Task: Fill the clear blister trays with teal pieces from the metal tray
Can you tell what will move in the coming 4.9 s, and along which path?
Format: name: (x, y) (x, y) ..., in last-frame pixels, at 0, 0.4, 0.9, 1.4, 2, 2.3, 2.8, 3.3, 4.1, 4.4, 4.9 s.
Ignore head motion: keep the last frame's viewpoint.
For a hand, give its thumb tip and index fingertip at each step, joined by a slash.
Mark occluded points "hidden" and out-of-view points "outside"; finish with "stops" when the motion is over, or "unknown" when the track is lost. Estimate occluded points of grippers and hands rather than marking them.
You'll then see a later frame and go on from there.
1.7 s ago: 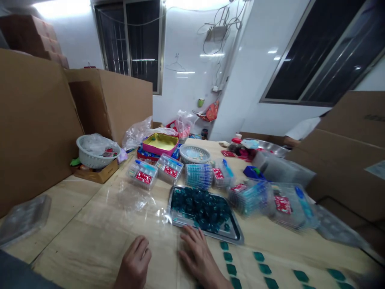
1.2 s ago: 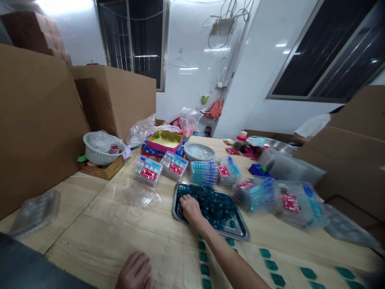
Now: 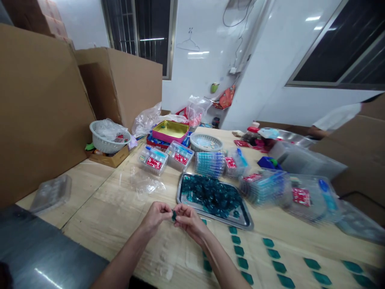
teal square piece: (174, 215) (172, 226) (173, 226) (167, 222) hidden hidden hidden hidden (169, 221) stops
teal square piece: hidden hidden hidden hidden hidden hidden hidden hidden hidden (186, 198) (174, 212)
left hand: (173, 215)/(172, 215) (170, 223)/(170, 220) (168, 226)/(172, 226) (165, 226)/(168, 225) (171, 210)/(169, 211) (172, 212)/(169, 212) (173, 213)/(170, 211) (172, 221)/(170, 217) (168, 221)/(172, 224) (169, 218)/(172, 221) (176, 215)/(175, 212)
right hand: (175, 218)/(175, 212) (174, 226)/(177, 226) (179, 222)/(173, 224) (173, 211)/(168, 210) (170, 213)/(170, 207) (171, 215)/(172, 208) (170, 218)/(173, 209) (171, 221)/(174, 216) (180, 216)/(176, 219) (194, 199)/(187, 196) (175, 216)/(175, 210)

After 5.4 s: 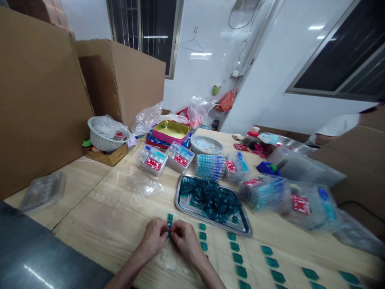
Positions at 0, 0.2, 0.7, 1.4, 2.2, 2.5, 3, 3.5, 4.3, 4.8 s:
teal square piece: hidden hidden (180, 211) (169, 232) (166, 239) (166, 238) (163, 248) (164, 248) (163, 248) (164, 245)
left hand: (165, 234)/(169, 233) (165, 232)/(170, 235) (168, 220)/(171, 216) (166, 237)/(168, 235) (162, 246)/(168, 238) (163, 246)/(167, 236) (158, 247)/(163, 246) (161, 242)/(165, 246) (155, 254)/(166, 247) (159, 250)/(164, 244)
right hand: (175, 235)/(170, 235) (183, 219)/(177, 220) (182, 212)/(180, 208) (171, 237)/(171, 235) (172, 245)/(169, 245) (170, 248)/(171, 243) (167, 252)/(168, 250) (169, 245)/(169, 244) (169, 255)/(168, 250) (168, 244)/(169, 247)

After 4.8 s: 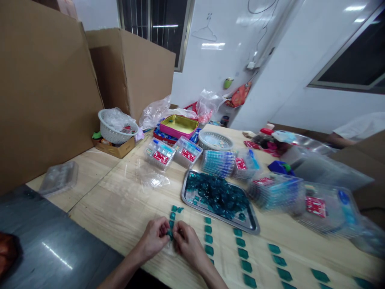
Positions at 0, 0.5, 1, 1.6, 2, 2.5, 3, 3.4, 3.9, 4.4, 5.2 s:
teal square piece: (180, 210) (180, 210) (177, 209) (172, 227) (168, 246) (166, 246) (165, 250) (165, 250) (167, 249) stops
left hand: (165, 239)/(170, 233) (164, 231)/(168, 237) (164, 236)/(169, 235) (173, 227)/(174, 217) (164, 240)/(167, 240) (161, 240)/(165, 242) (161, 246)/(166, 247) (161, 246)/(165, 248) (164, 247)/(168, 249) (166, 252)/(171, 249) (163, 248)/(165, 245)
right hand: (174, 234)/(175, 236) (174, 227)/(173, 233) (181, 218)/(177, 218) (175, 223)/(177, 225) (172, 238)/(172, 244) (173, 239)/(168, 243) (173, 241)/(168, 247) (176, 247)/(168, 248) (178, 250)/(169, 245) (179, 248)/(170, 244) (179, 247)/(173, 249)

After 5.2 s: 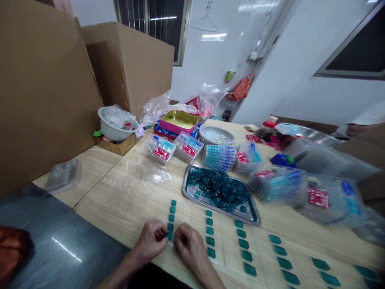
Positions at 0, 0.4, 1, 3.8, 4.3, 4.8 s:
clear blister tray: (171, 220) (171, 220) (171, 220) hidden hidden (159, 166)
teal square piece: (174, 203) (174, 203) (174, 203) hidden hidden (146, 162)
teal square piece: (173, 210) (173, 210) (173, 210) hidden hidden (152, 163)
teal square piece: (171, 218) (171, 218) (171, 218) hidden hidden (159, 166)
teal square piece: (170, 227) (170, 227) (170, 227) hidden hidden (165, 168)
teal square piece: (170, 237) (169, 236) (168, 235) hidden hidden (170, 170)

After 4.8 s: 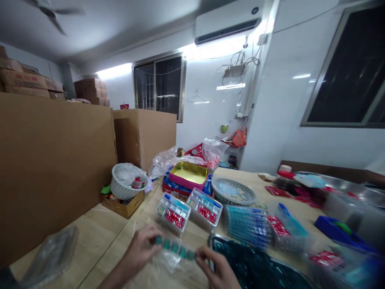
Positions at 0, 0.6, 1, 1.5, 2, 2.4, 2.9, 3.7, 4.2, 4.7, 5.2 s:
clear blister tray: (175, 248) (175, 203) (175, 205) (176, 208) stops
teal square piece: (159, 240) (163, 198) (164, 198) (166, 201) stops
teal square piece: (167, 244) (170, 201) (171, 204) (172, 206) (169, 206) stops
teal square piece: (175, 248) (175, 203) (176, 207) (177, 209) stops
teal square piece: (183, 252) (180, 207) (181, 209) (181, 212) stops
teal square piece: (190, 255) (185, 209) (185, 212) (185, 214) stops
clear blister tray: hidden hidden hidden (167, 254) (167, 254) (167, 260) outside outside stops
left hand: (160, 246)/(164, 240) (164, 199)/(163, 199) (165, 199)/(164, 200) (166, 200)/(164, 199) (156, 207)/(154, 204) (150, 230)/(149, 222) outside outside outside outside outside
right hand: (195, 246)/(194, 249) (187, 207)/(189, 208) (187, 207)/(189, 208) (188, 209)/(191, 210) (181, 248)/(183, 248) (183, 270)/(186, 271) outside outside outside outside outside

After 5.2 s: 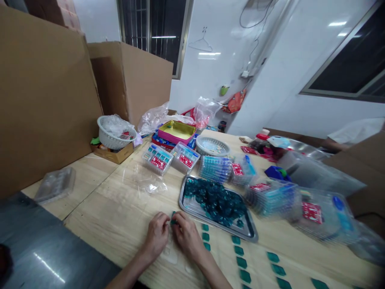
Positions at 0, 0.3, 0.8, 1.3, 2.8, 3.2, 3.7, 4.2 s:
teal square piece: hidden hidden (200, 200) (179, 221) (173, 229) stops
teal square piece: hidden hidden hidden hidden hidden (212, 211) (185, 222) (176, 223)
left hand: (165, 225)/(172, 224) (167, 227)/(176, 220) (170, 227)/(176, 226) (175, 228)/(181, 219) (170, 228)/(173, 230) (169, 226)/(171, 229) (179, 219)/(179, 222) (177, 226)/(174, 225)
right hand: (179, 226)/(172, 225) (180, 226)/(171, 226) (207, 205)/(201, 204) (182, 222)/(183, 219) (177, 228)/(174, 232) (211, 215)/(208, 212) (189, 222)/(190, 220) (176, 224)/(179, 222)

